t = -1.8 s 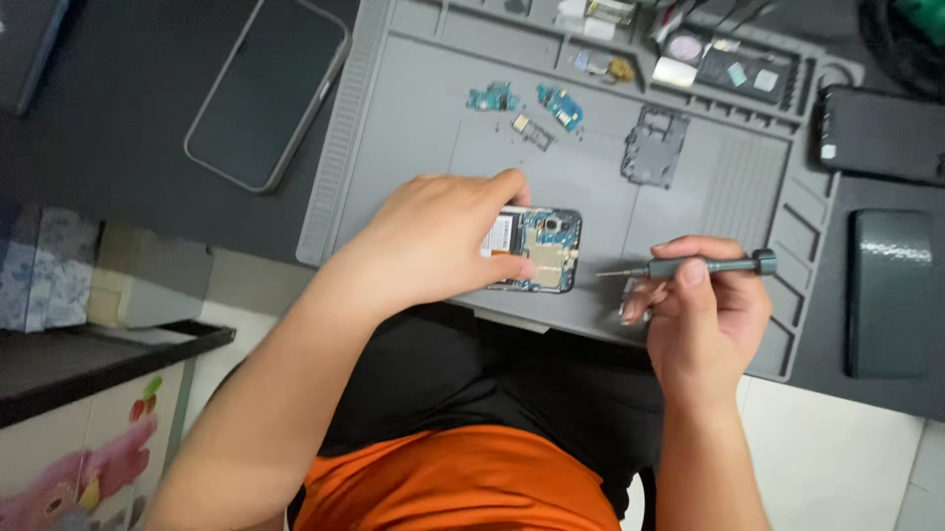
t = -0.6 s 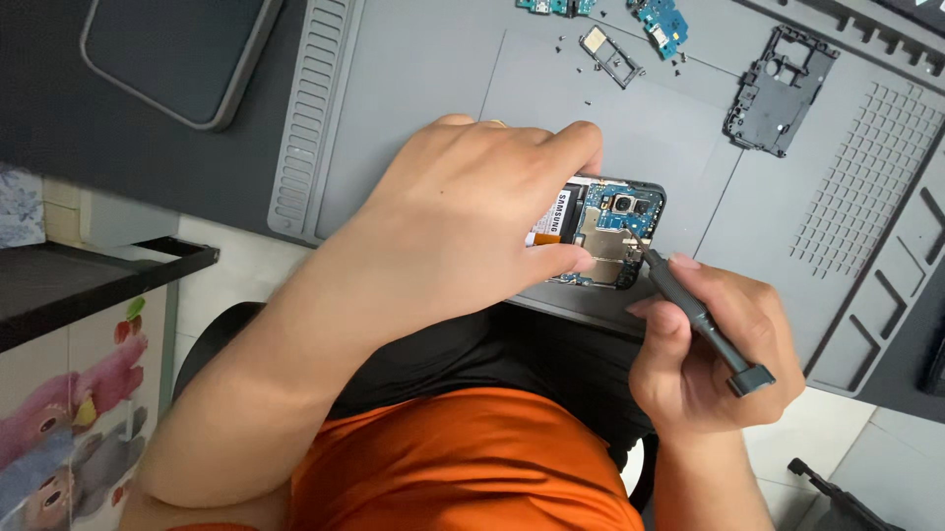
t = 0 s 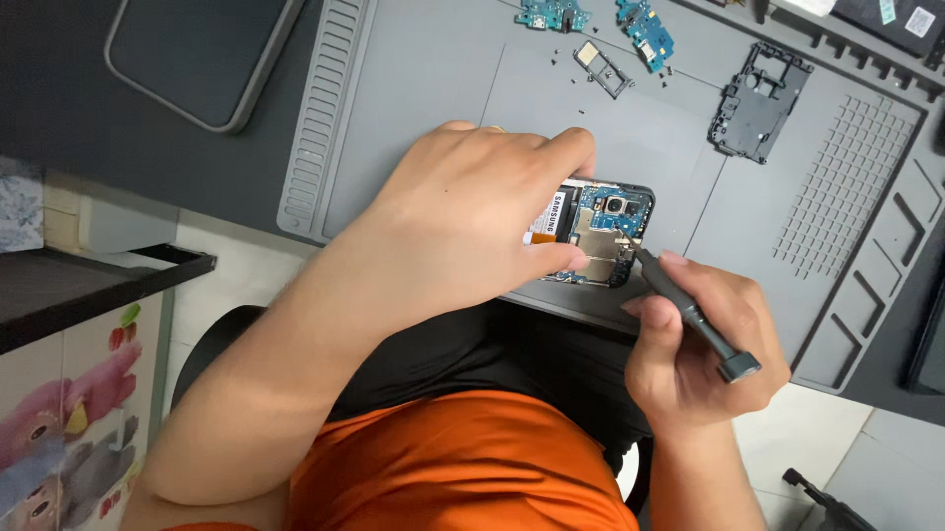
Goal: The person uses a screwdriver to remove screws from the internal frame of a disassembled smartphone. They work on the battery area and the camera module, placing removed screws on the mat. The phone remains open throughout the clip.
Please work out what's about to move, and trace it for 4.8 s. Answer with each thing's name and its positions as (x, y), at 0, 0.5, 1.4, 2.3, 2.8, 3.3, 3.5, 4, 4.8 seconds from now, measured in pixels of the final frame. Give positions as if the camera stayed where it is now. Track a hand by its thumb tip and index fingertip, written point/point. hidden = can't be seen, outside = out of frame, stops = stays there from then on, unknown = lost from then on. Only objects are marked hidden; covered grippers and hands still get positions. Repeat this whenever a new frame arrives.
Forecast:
opened smartphone with exposed battery: (543, 227) (546, 226) (590, 148) (547, 210) (547, 210) (552, 183) (539, 179) (524, 179) (520, 186)
gray precision screwdriver: (692, 313) (740, 309) (831, 266) (846, 264) (826, 259) (853, 187) (904, 60) (843, 64) (781, 74)
left hand: (577, 261)/(565, 186) (582, 257)/(566, 184) (630, 122)/(577, 24) (474, 292)/(477, 202) (430, 325)/(424, 234) (583, 284)/(618, 223) (577, 250)/(592, 212) (592, 272)/(570, 220) (576, 243)/(565, 208)
right hand: (662, 301)/(677, 271) (731, 305)/(714, 281) (868, 258)/(806, 252) (878, 266)/(824, 235) (853, 257)/(808, 232) (851, 169)/(802, 164) (875, 30)/(844, 52) (813, 37)/(780, 59) (756, 59)/(739, 74)

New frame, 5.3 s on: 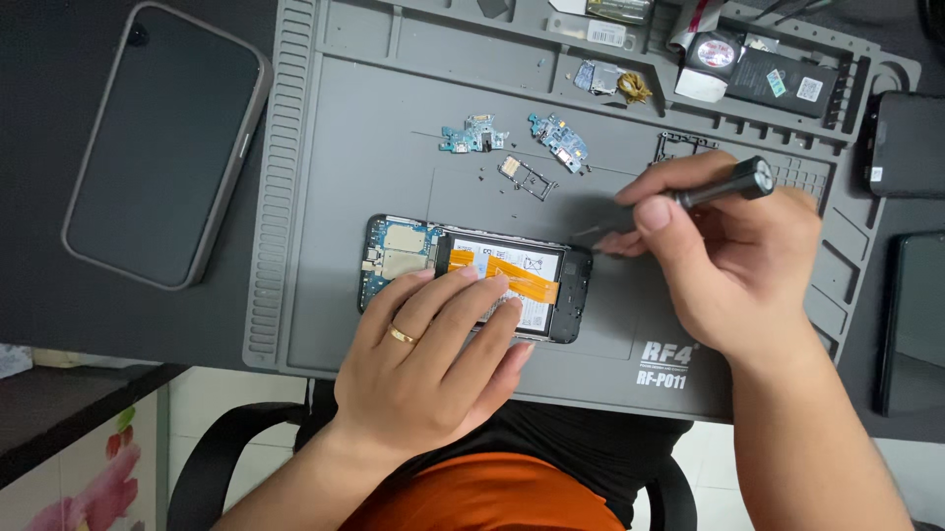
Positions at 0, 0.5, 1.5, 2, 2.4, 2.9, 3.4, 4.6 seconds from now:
gray precision screwdriver: (676, 202) (663, 210) (657, 214) (653, 247) (618, 248) (594, 251) (597, 255) (645, 272)
left hand: (524, 341)/(510, 309) (525, 340)/(511, 309) (524, 343)/(509, 311) (522, 363)/(514, 329) (539, 379)/(533, 321) (534, 375)/(527, 313) (530, 366)/(524, 313) (532, 348)/(546, 309)
right hand: (644, 193)/(631, 205) (630, 201)/(620, 222) (624, 209)/(612, 226) (602, 262)/(599, 206) (591, 272)/(614, 241) (598, 271)/(609, 245) (609, 272)/(643, 263) (609, 282)/(620, 262)

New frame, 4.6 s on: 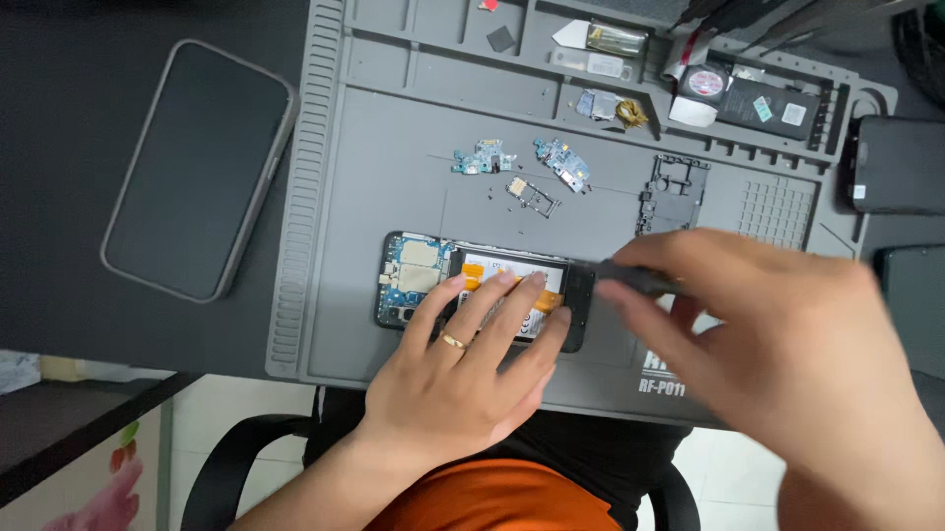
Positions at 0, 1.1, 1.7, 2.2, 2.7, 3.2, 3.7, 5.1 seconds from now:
gray precision screwdriver: (650, 280) (677, 222) (665, 335) (659, 335) (656, 332) (656, 333) (656, 337) (631, 332)
left hand: (544, 353)/(557, 316) (549, 359)/(554, 315) (548, 363)/(551, 302) (549, 362)/(550, 299) (551, 365)/(556, 336) (551, 365)/(557, 329) (553, 359)/(556, 331) (538, 367)/(545, 342)
right hand: (616, 290)/(627, 271) (646, 215)/(657, 206) (647, 341)/(646, 321) (639, 340)/(636, 321) (636, 338)/(636, 319) (636, 339)/(637, 319) (635, 342)/(637, 322) (594, 345)/(625, 294)

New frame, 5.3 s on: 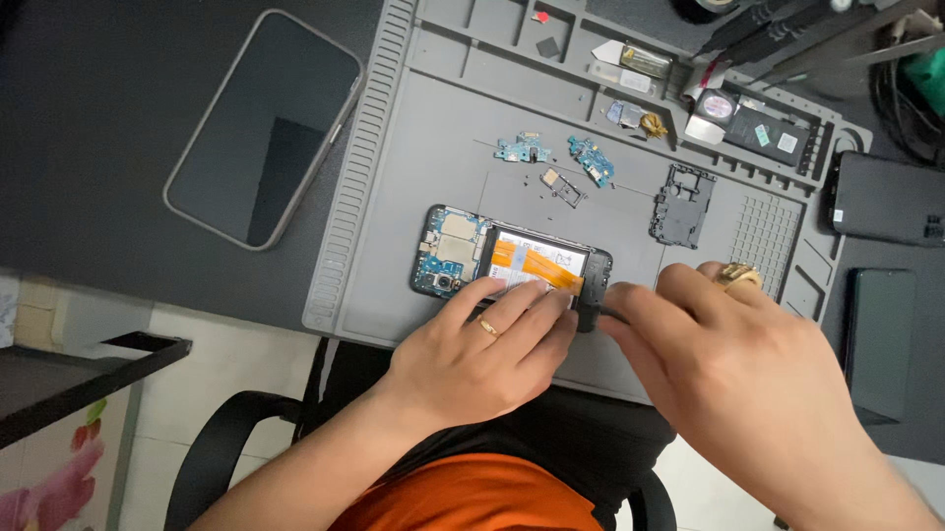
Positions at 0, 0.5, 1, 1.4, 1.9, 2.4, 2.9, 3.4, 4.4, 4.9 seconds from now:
gray precision screwdriver: (614, 313) (599, 311) (601, 307) (619, 302) (684, 200) (693, 193) (689, 191) (691, 191) (652, 349) (650, 352)
left hand: (556, 341)/(568, 318) (571, 330)/(568, 316) (568, 350)/(579, 318) (566, 353)/(582, 313) (577, 346)/(592, 328) (577, 343)/(588, 324) (568, 345)/(589, 325) (573, 339)/(587, 319) (576, 326)/(541, 323) (567, 318)/(536, 330)
right hand: (609, 319)/(631, 313) (582, 323)/(661, 348) (578, 325)/(643, 328) (624, 331)/(641, 310) (660, 201)/(667, 189) (675, 192)/(678, 182) (671, 193)/(672, 181) (670, 196)/(677, 179) (634, 355)/(628, 335) (628, 359)/(629, 340)

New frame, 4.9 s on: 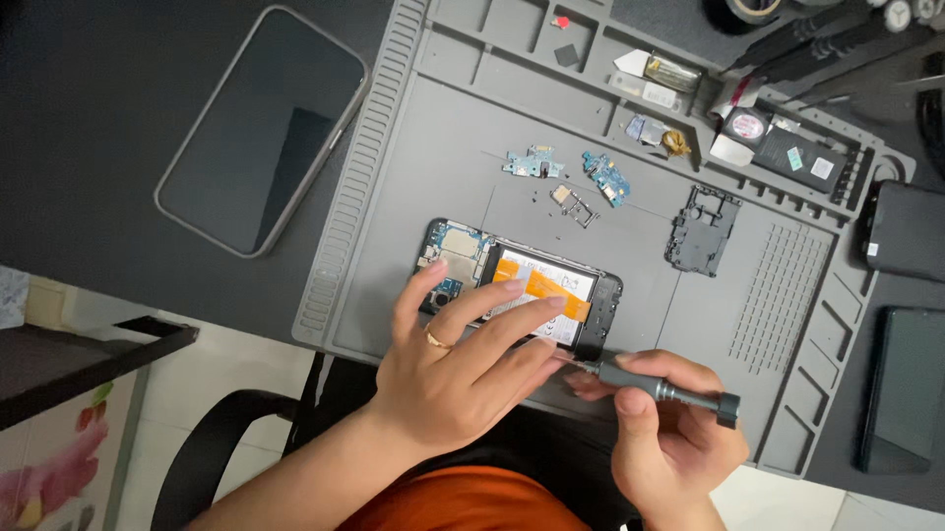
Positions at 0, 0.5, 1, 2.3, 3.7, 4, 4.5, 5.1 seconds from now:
gray precision screwdriver: (654, 386) (650, 388) (648, 388) (669, 369) (651, 386) (642, 395) (585, 373) (610, 373)
left hand: (566, 349)/(533, 359) (561, 352)/(543, 357) (565, 351)/(556, 339) (579, 381)/(558, 340) (567, 380)/(562, 341) (569, 383)/(564, 340) (571, 381)/(553, 346) (567, 379)/(555, 339)
right hand: (630, 393)/(633, 371) (626, 392)/(627, 373) (624, 388)/(626, 371) (643, 362)/(648, 349) (621, 371)/(623, 363) (601, 382)/(609, 364) (612, 388)/(597, 378) (608, 388)/(656, 394)

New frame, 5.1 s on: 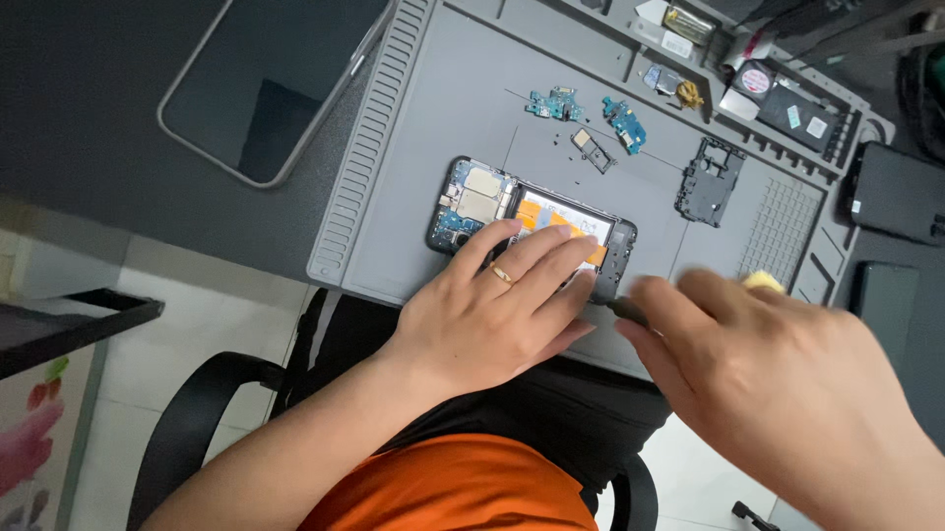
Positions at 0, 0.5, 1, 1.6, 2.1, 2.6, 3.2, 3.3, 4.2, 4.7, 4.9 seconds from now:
gray precision screwdriver: (632, 311) (646, 320) (776, 261) (700, 191) (700, 194) (739, 258) (699, 327) (695, 327) (653, 323) (635, 327) (647, 341)
right hand: (630, 325)/(677, 328) (625, 325)/(690, 344) (714, 242)/(756, 227) (675, 183)/(692, 178) (674, 185)/(690, 180) (713, 246)/(721, 240) (685, 326)/(682, 316) (680, 326)/(677, 316) (651, 327)/(672, 317) (608, 340)/(692, 369) (693, 358)/(656, 351)

